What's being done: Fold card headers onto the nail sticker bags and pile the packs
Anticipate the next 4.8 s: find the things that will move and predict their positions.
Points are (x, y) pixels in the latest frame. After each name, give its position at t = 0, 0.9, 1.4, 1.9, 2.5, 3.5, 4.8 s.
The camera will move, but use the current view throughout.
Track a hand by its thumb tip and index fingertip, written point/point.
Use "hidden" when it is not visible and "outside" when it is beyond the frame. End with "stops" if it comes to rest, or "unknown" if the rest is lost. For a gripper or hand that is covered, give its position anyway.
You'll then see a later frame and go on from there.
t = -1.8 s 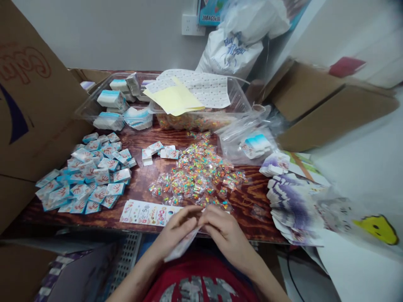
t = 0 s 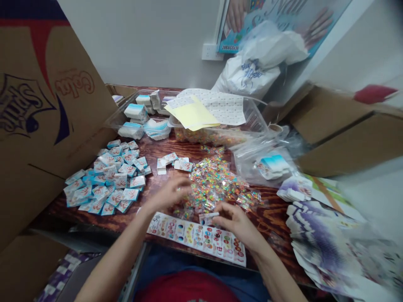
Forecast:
nail sticker strip: (208, 219) (204, 204) (207, 205) hidden hidden hidden hidden
small blue and white box: (183, 166) (184, 176) (193, 201) (201, 212) (201, 213) (206, 210) (204, 221)
small blue and white box: (169, 159) (161, 180) (165, 179) stops
small white box with open flap: (161, 165) (153, 187) stops
left hand: (193, 188)/(195, 187) (188, 179)/(193, 167) (192, 202)/(187, 194) (202, 213)/(201, 203) (201, 215)/(199, 204) (208, 216)/(205, 197) (206, 224)/(204, 204)
right hand: (212, 217)/(215, 218) (207, 203)/(212, 203) (213, 205)/(217, 208) (208, 206)/(213, 210) (208, 211)/(213, 216) (214, 207)/(216, 201) (210, 216)/(209, 221)

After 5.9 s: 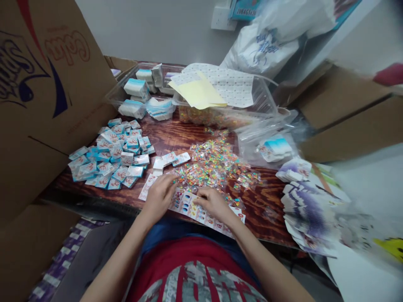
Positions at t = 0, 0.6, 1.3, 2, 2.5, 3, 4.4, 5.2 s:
nail sticker strip: (188, 205) (205, 180) (209, 211) (197, 192) (192, 187) (193, 189) (205, 195) (205, 182)
small blue and white box: (167, 159) (167, 159) (167, 159) (167, 159) (167, 159) (167, 159) (165, 155) (191, 182)
tiny clear bag of colorful candy: hidden hidden hidden hidden (221, 179) (222, 182) (209, 192) hidden
left hand: (177, 183)/(182, 178) (205, 197)/(211, 181) (210, 196)/(212, 201) (202, 194)/(201, 202) (194, 184)/(194, 194) (197, 187)/(197, 198) (174, 159)/(177, 153) (186, 174)/(184, 182)
right hand: (194, 200)/(199, 205) (209, 191)/(205, 199) (209, 191)/(208, 193) (220, 187)/(219, 193) (218, 182)/(217, 185) (218, 182)/(223, 183) (209, 192)/(211, 193) (210, 179)/(213, 181)

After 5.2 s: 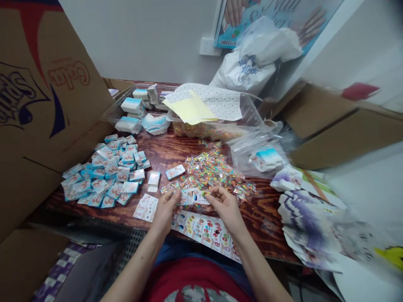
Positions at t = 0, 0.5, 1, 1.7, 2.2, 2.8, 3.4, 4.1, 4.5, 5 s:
small blue and white box: (187, 196) (188, 202) (197, 201) (201, 204) (198, 209) (198, 208) (199, 206) (199, 207) (199, 205) (205, 203)
left hand: (181, 189)/(179, 197) (185, 192)/(183, 202) (192, 196)/(192, 201) (197, 200)/(196, 192) (192, 202)/(192, 202) (193, 202)/(193, 202) (193, 202)/(193, 201) (193, 204)/(194, 203) (195, 202)/(195, 202) (203, 211)/(198, 193)
right hand: (204, 194)/(208, 195) (208, 197)/(211, 199) (203, 197)/(208, 200) (207, 198)/(213, 204) (204, 206)/(211, 211) (205, 202)/(208, 207) (209, 206)/(212, 214) (208, 207)/(207, 210) (207, 205)/(202, 207) (211, 201)/(213, 200)

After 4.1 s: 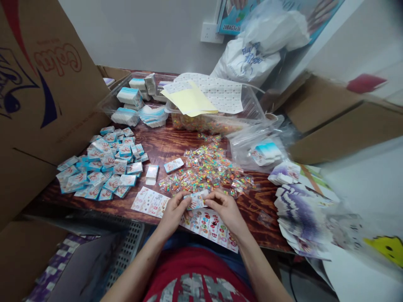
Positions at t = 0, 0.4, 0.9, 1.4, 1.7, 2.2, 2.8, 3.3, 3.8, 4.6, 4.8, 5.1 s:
nail sticker strip: (188, 218) (188, 218) (188, 218) (188, 218) (188, 218) (188, 218) (188, 218) (188, 215) (189, 214) (187, 218) (211, 232) (198, 220)
small blue and white box: (198, 200) (197, 198) (203, 196) (203, 207) (202, 207) (201, 209) (110, 151) hidden hidden hidden hidden hidden
left hand: (191, 196)/(192, 196) (193, 195)/(194, 195) (201, 204)/(197, 186) (204, 207)/(202, 198) (203, 204)/(197, 192) (201, 207)/(198, 190) (121, 154)/(110, 137) (183, 215)/(186, 202) (181, 198)/(187, 188) (197, 211)/(203, 206) (204, 213)/(206, 223) (190, 199)/(190, 210)
right hand: (206, 200)/(205, 203) (206, 198)/(200, 200) (209, 194)/(212, 193) (208, 198)/(206, 200) (207, 198)/(204, 202) (207, 198)/(207, 206) (207, 197)/(205, 201) (194, 212)/(197, 212) (196, 202)/(195, 208) (207, 212)/(202, 217) (204, 206)/(204, 208) (201, 210)/(201, 195)

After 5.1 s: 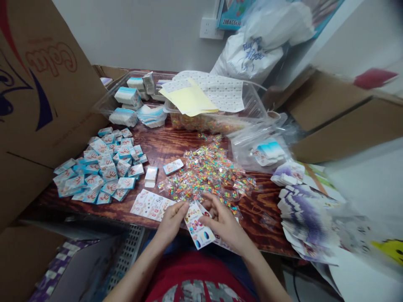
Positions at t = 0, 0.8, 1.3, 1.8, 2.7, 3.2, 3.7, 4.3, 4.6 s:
nail sticker strip: (198, 226) (197, 212) (200, 221) (194, 218) (183, 201) (192, 208) (195, 205) (203, 194) hidden
small blue and white box: (173, 167) (173, 167) (173, 167) (173, 167) (173, 167) (173, 167) (173, 160) (187, 195) (194, 202)
left hand: (190, 203)/(190, 215) (199, 212)/(206, 212) (192, 212)/(192, 222) (193, 208)/(199, 212) (191, 202)/(191, 205) (194, 215)/(199, 209) (171, 168)/(174, 163) (178, 189)/(184, 189) (186, 197)/(192, 197)
right hand: (202, 215)/(201, 199) (200, 209)/(201, 215) (201, 211)/(204, 217) (193, 219)/(197, 218) (198, 198)/(189, 199) (195, 207)/(198, 211) (198, 206)/(200, 211) (204, 191)/(209, 195) (199, 197)/(205, 198)

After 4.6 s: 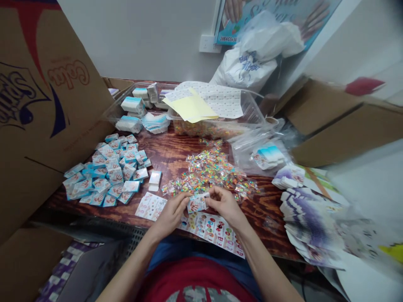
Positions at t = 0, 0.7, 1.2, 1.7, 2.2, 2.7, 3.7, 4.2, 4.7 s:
small blue and white box: (197, 203) (203, 209) (205, 213) (204, 206) (204, 199) (201, 205) (203, 213) (195, 220) (102, 158)
left hand: (190, 198)/(196, 198) (197, 203)/(203, 201) (198, 209)/(206, 204) (200, 209)/(205, 197) (205, 204)/(200, 187) (201, 207)/(200, 198) (201, 214)/(202, 197) (196, 217)/(201, 203) (112, 157)/(106, 145)
right hand: (202, 199)/(207, 199) (206, 203)/(209, 207) (207, 205)/(211, 213) (207, 202)/(211, 210) (208, 195)/(213, 191) (206, 198)/(204, 190) (208, 205)/(204, 204) (199, 211)/(193, 211) (215, 192)/(198, 196)

